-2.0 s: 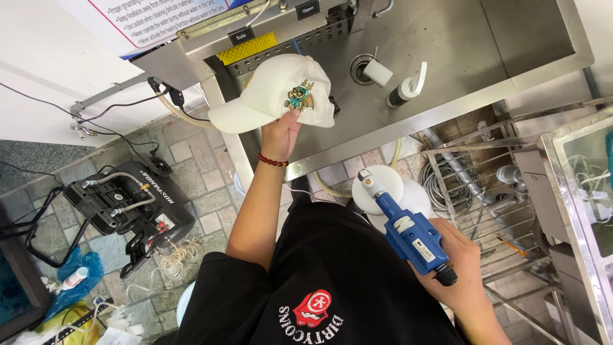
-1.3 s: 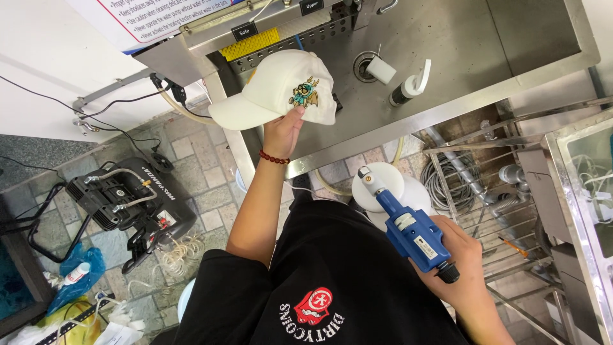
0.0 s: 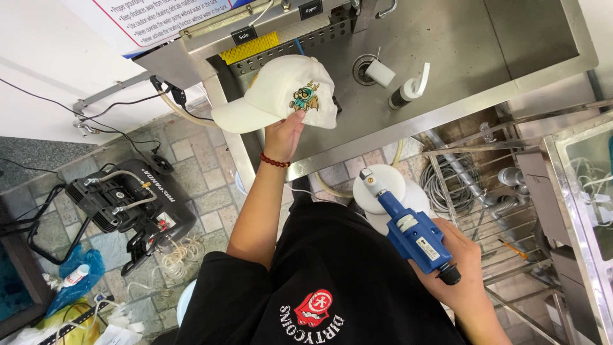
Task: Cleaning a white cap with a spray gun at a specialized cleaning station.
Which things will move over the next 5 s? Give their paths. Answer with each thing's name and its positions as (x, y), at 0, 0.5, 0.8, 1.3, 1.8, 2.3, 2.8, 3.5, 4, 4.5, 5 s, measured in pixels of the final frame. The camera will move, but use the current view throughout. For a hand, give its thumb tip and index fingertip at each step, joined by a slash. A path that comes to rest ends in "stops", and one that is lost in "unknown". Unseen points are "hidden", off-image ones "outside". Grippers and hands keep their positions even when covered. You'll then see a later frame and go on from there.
blue spray gun with white tank: (407, 226) (412, 222) (408, 227) (408, 226) (407, 223) (405, 227) (407, 229) (417, 235) (418, 233) stops
left hand: (301, 113)/(294, 90) (301, 113)/(295, 90) (302, 113)/(297, 93) (300, 112)/(293, 89) (298, 112)/(292, 89) (283, 108)/(289, 84) (277, 98)/(283, 81) (279, 100)/(286, 84) (280, 102)/(286, 84) (283, 103)/(289, 84) (286, 103)/(290, 85)

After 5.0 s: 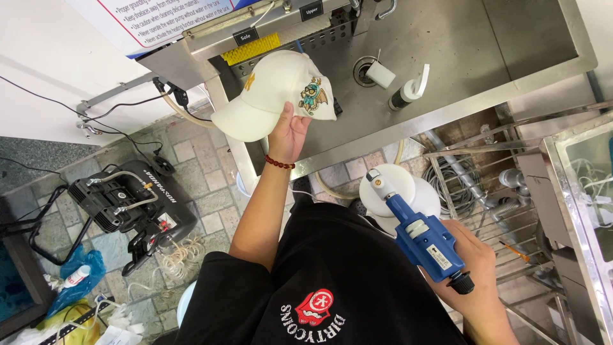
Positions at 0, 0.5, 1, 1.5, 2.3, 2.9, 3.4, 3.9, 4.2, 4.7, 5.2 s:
white embroidered baseball cap: (272, 93) (273, 93) (274, 93) (275, 94) (275, 94) (271, 89) (258, 91) stops
blue spray gun with white tank: (417, 231) (415, 232) (406, 237) (404, 233) (412, 237) (415, 231) (419, 234) (422, 238) (422, 234) (423, 233) (426, 227)
left hand: (287, 103)/(291, 85) (287, 103)/(290, 84) (286, 103)/(291, 85) (285, 103)/(290, 86) (282, 104)/(288, 83) (281, 102)/(292, 83) (281, 102)/(282, 81) stops

